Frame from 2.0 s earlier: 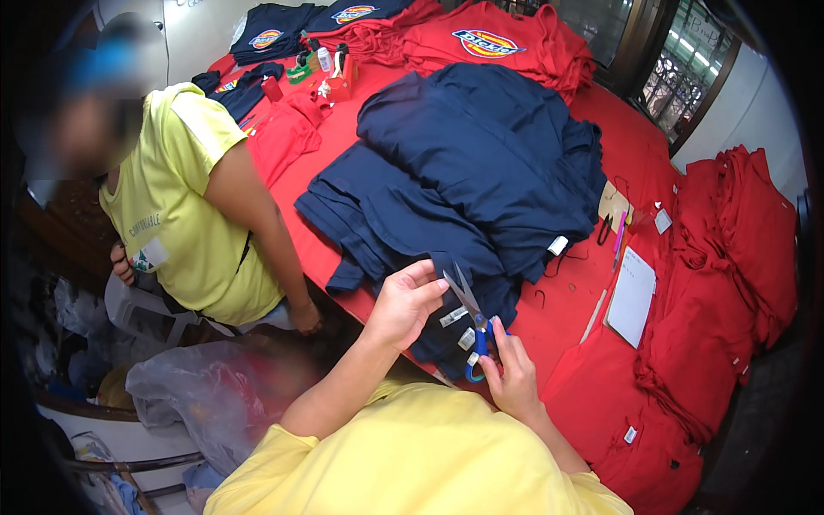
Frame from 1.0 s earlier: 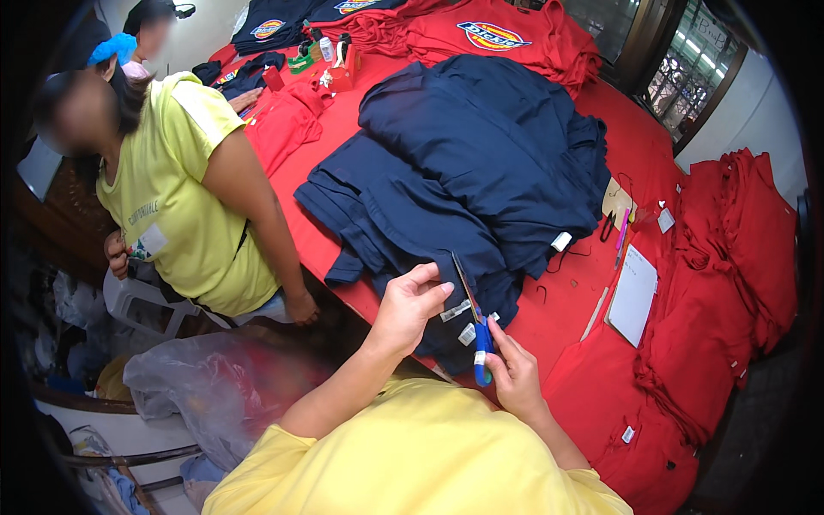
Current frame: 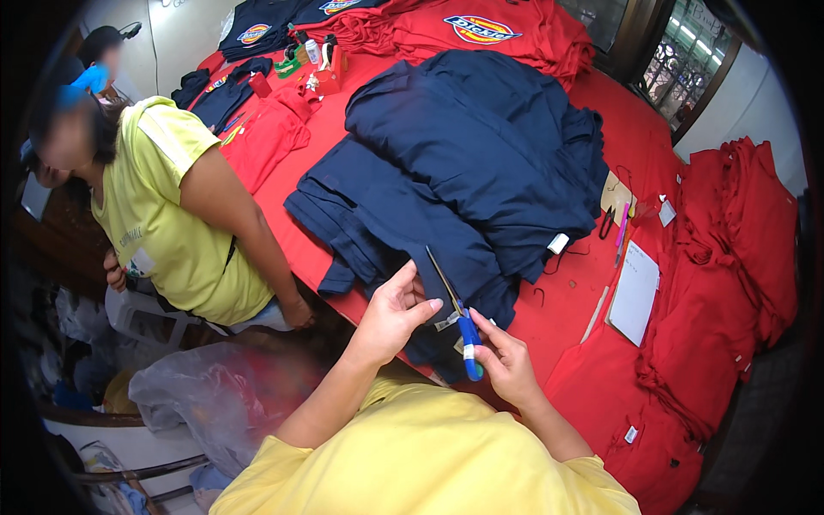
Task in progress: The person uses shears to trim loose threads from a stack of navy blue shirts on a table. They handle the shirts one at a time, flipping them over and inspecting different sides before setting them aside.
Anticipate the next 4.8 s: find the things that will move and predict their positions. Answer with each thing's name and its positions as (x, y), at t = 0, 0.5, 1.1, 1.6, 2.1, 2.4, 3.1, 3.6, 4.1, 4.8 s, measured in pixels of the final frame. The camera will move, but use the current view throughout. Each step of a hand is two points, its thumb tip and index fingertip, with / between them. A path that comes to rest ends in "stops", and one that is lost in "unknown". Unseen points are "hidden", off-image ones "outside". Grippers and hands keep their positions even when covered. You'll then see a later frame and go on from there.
blue-handled scissors: (463, 317) (456, 311) (452, 310) (468, 276) (478, 291) (480, 292) (515, 181) (614, 157) (595, 169) (622, 251)
navy blue shirt: (403, 209) (402, 209) (402, 212) (399, 217) (400, 220) (403, 219) (471, 154) (499, 111) (483, 137) (483, 137)
left hand: (441, 301)/(442, 263) (428, 289)/(431, 260) (421, 294)/(421, 259) (439, 306)/(436, 273) (334, 192)/(353, 187) (291, 182)/(314, 173) (433, 134)/(429, 96) (457, 15)/(438, 14) (394, 135)/(387, 133) (396, 305)/(378, 312)
right hand: (468, 352)/(473, 312) (466, 344)/(467, 306) (462, 342)/(461, 306) (461, 321)/(476, 272) (481, 327)/(485, 282) (481, 329)/(485, 286) (516, 220)/(533, 179) (599, 182)/(618, 159) (581, 183)/(604, 172) (608, 269)/(622, 249)

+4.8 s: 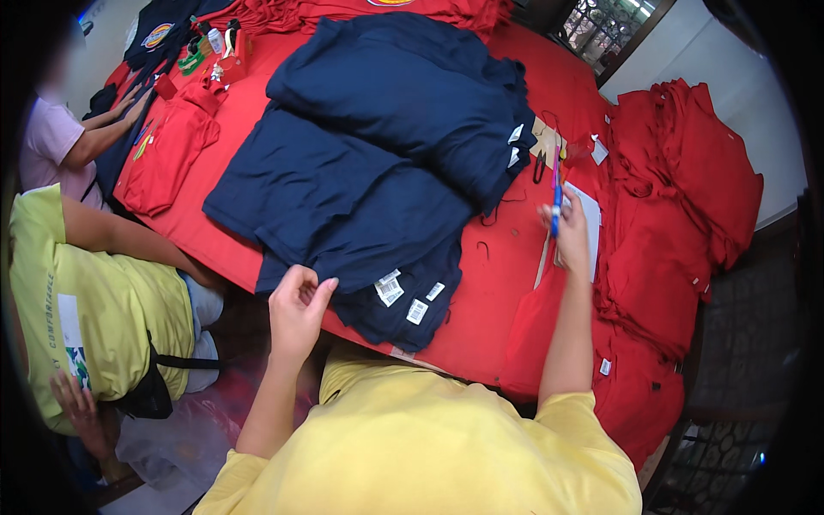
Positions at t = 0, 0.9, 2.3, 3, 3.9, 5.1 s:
blue-handled scissors: (558, 191) (465, 335) (405, 324) (393, 320) (371, 301) (414, 248)
navy blue shirt: (354, 200) (342, 204) (341, 207) (336, 203) (339, 204) (336, 210)
left hand: (334, 285)/(317, 295) (335, 271)/(352, 272) (355, 300)/(353, 269) (359, 301)/(353, 268) (332, 282)/(327, 254) (209, 212)/(225, 200)
right hand: (546, 210)/(557, 189) (466, 372)/(467, 328) (420, 358)/(414, 315) (410, 351)/(402, 303) (391, 325)/(378, 286) (429, 290)/(418, 243)

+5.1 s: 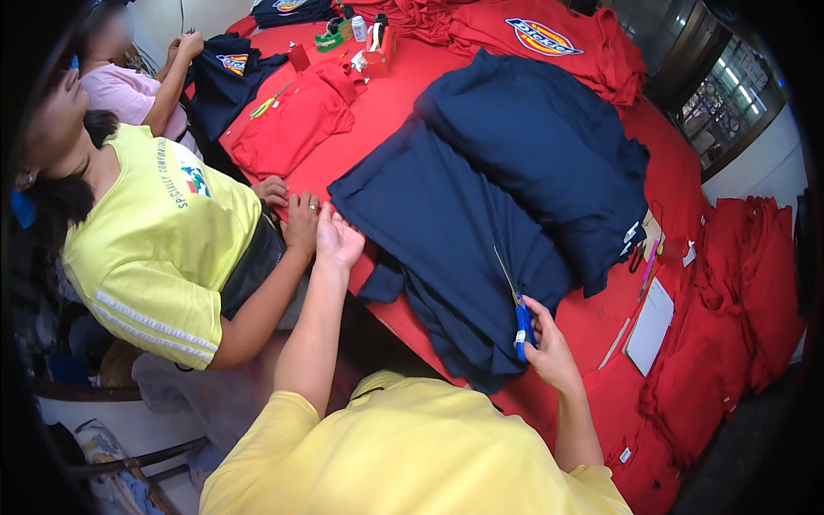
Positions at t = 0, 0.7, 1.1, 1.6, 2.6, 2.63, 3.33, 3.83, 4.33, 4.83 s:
blue-handled scissors: (519, 304) (711, 275) (486, 300) (517, 333) (487, 374) (488, 373) (490, 368) (495, 369) (497, 373) (493, 363)
navy blue shirt: (451, 238) (551, 161) (540, 164) stops
navy blue shirt: hidden (477, 251) (477, 251) (465, 264) (490, 280) (490, 281) (492, 281) (500, 281) (497, 282) (494, 276)
left hand: (331, 198)/(349, 192) outside (442, 316)/(419, 324) (434, 333)/(430, 340) (460, 341)/(465, 326) (460, 341)/(465, 326) (462, 337)/(468, 322) (468, 338)/(475, 322) (470, 337)/(475, 321) (475, 345)/(475, 309)
right hand: (519, 345)/(523, 300) (681, 265)/(693, 255) (497, 333)/(504, 296) (509, 364)/(518, 326) (486, 406)/(504, 369) (487, 406)/(504, 368) (489, 405)/(505, 364) (495, 404)/(513, 368) (499, 404)/(508, 369) (499, 395)/(499, 359)

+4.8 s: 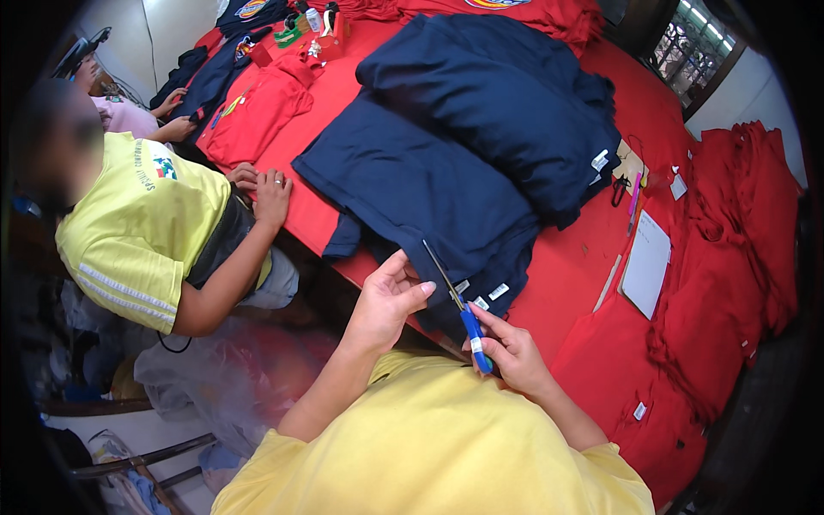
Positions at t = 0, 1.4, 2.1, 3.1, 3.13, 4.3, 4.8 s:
blue-handled scissors: (465, 310) (500, 324) (457, 312) (435, 276) (435, 276) (403, 233) (393, 219)
navy blue shirt: (418, 191) (419, 192) (420, 188) (415, 180) (414, 180) (399, 160) (398, 157)
left hand: (432, 285)/(429, 248) (410, 271)/(412, 243) (415, 278)/(418, 252) (405, 252)/(409, 226) (403, 251)/(407, 224) (373, 205)/(377, 187) (364, 199)/(366, 175)
right hand: (476, 345)/(472, 305) (511, 360)/(502, 318) (471, 354)/(471, 304) (448, 313)/(443, 275) (448, 313)/(444, 275) (416, 266)/(414, 229) (407, 249)/(404, 216)

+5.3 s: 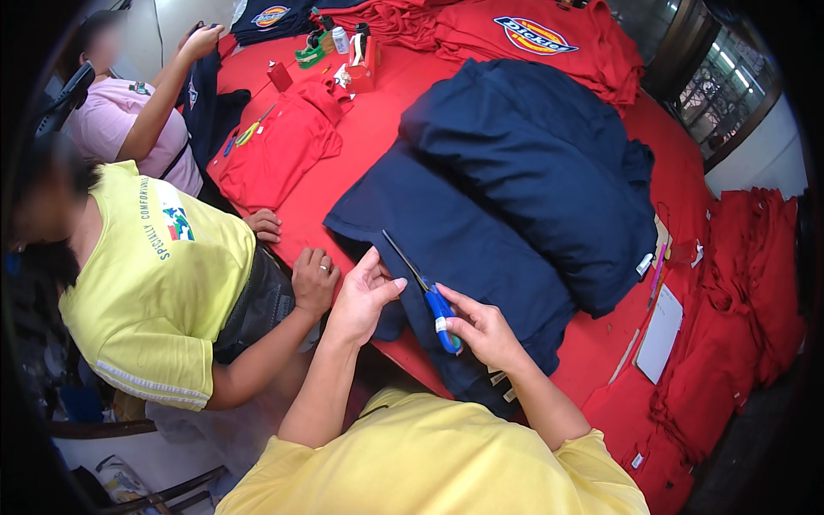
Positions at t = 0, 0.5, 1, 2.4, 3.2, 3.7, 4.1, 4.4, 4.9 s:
blue-handled scissors: (430, 291) (429, 281) (424, 279) (497, 249) (499, 260) (508, 277) (508, 277) (508, 277) hidden
navy blue shirt: (453, 247) (458, 244) (458, 241) (435, 230) (433, 245) (457, 249) (446, 241) (418, 231) (380, 241)
left hand: (401, 275)/(403, 248) (395, 262)/(397, 234) (392, 253)/(393, 233) (396, 244)/(408, 237) (368, 227)/(380, 222) (373, 232)/(371, 220) (399, 235)/(392, 221) (396, 247)/(388, 241) (405, 279)/(397, 285)
right hand: (443, 323)/(440, 286) (441, 312)/(437, 278) (435, 314)/(436, 269) (480, 285)/(496, 246) (514, 283)/(515, 263) (666, 246)/(657, 246) (547, 174)/(537, 168) (383, 93)/(377, 97) (355, 65)/(363, 67)

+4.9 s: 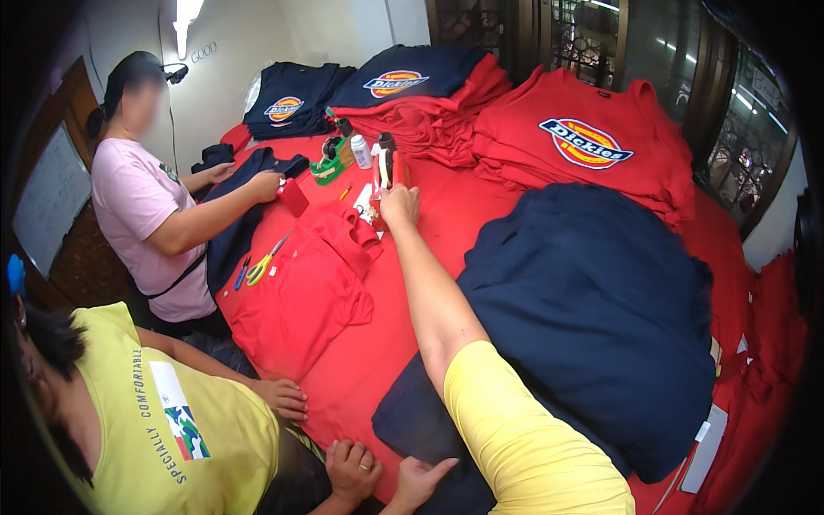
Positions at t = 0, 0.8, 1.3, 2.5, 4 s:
navy blue shirt: (425, 418) (452, 424) (483, 452) (509, 450) (548, 471)
pile of navy shirts: (597, 313) (597, 313) (597, 313) (597, 313) (670, 169)
small piece of white tape: hidden (386, 255) (454, 429) (458, 435) hidden
left hand: (454, 460)/(444, 464) (419, 438)/(430, 430) (407, 439)/(435, 428) (419, 436)/(450, 415) outside
right hand: (385, 188)/(394, 189) (387, 259)/(393, 268) (459, 435)/(463, 410) (593, 501)/(617, 469) (744, 112)/(730, 68)

